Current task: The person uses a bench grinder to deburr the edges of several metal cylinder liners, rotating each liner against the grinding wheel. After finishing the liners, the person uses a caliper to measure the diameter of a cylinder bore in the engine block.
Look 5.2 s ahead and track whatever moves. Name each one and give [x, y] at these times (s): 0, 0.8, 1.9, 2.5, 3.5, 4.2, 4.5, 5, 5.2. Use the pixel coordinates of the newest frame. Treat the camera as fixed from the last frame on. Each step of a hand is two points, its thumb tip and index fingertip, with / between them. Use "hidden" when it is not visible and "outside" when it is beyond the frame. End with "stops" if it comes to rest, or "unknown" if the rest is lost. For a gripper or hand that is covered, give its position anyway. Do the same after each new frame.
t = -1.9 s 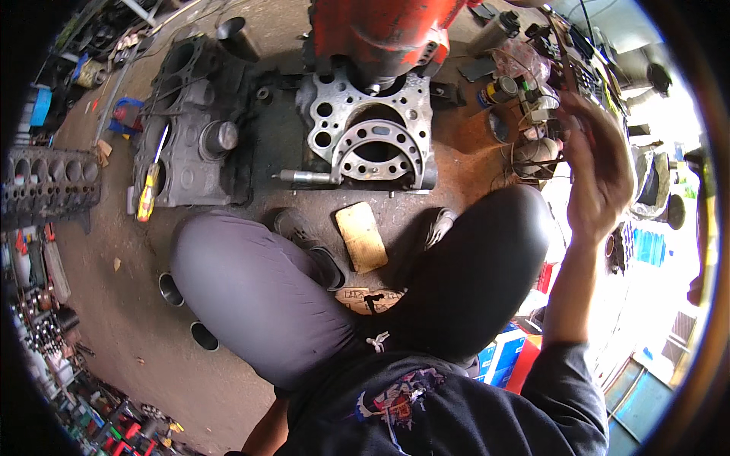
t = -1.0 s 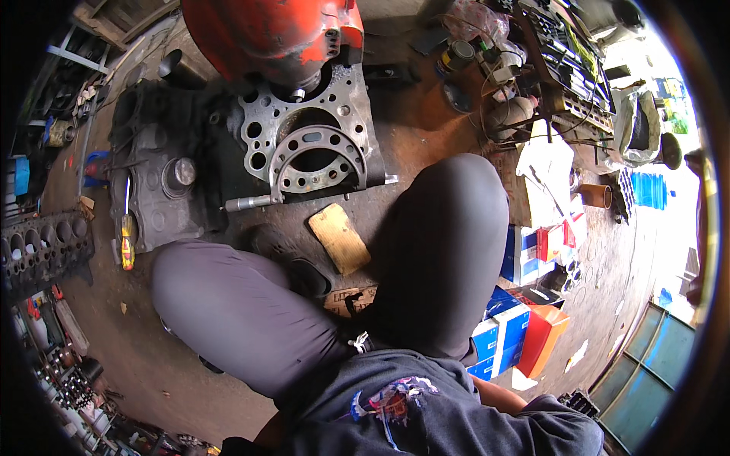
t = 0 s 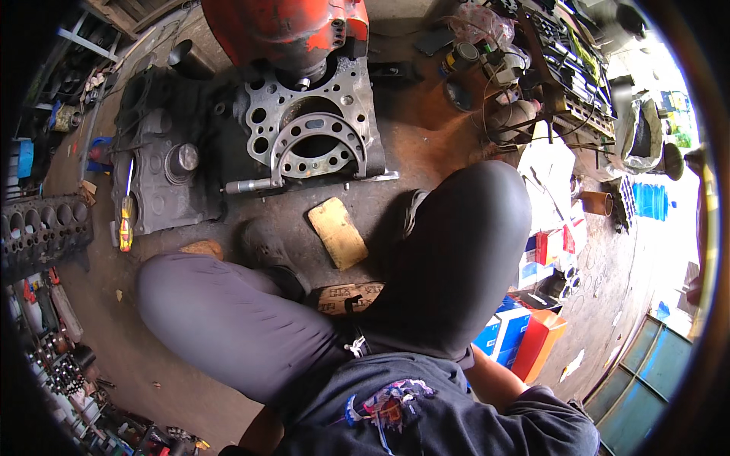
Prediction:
left hand: [275, 351]/[278, 346] [249, 319]/[256, 314] [138, 153]/[135, 109] [138, 148]/[141, 114] unknown
right hand: [442, 309]/[439, 307] [440, 290]/[437, 289] [515, 323]/[518, 332] [486, 360]/[484, 379] [368, 151]/[384, 151] [342, 123]/[356, 114] [337, 108]/[354, 104] [323, 125]/[341, 109] [303, 134]/[317, 114]

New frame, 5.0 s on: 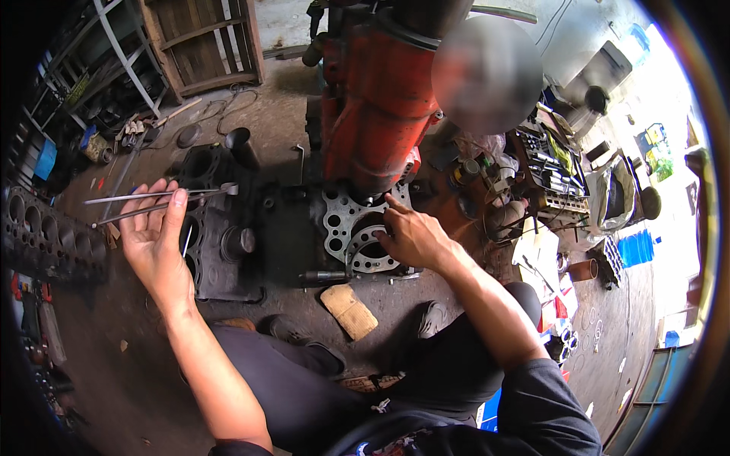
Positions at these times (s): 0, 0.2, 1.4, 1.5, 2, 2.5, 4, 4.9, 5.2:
long metal spring caliper: [163, 198] [168, 199] [157, 208] [153, 208] [165, 200] [326, 240] [370, 258] [374, 239] [374, 241]
left hand: [177, 195]/[149, 184] [187, 196]/[154, 181] [180, 205]/[144, 188] [177, 205]/[142, 188] [201, 197]/[157, 176] [346, 261]/[323, 224] [363, 268]/[344, 289] [368, 242]/[362, 261] [367, 244]/[361, 261]
right hand: [382, 236]/[393, 224] [367, 241]/[375, 226] [338, 232]/[354, 215] [354, 260]/[372, 240] [386, 304]/[395, 283] [392, 311]/[391, 277] [370, 278]/[371, 261] [373, 253]/[377, 246] [372, 253]/[376, 248]

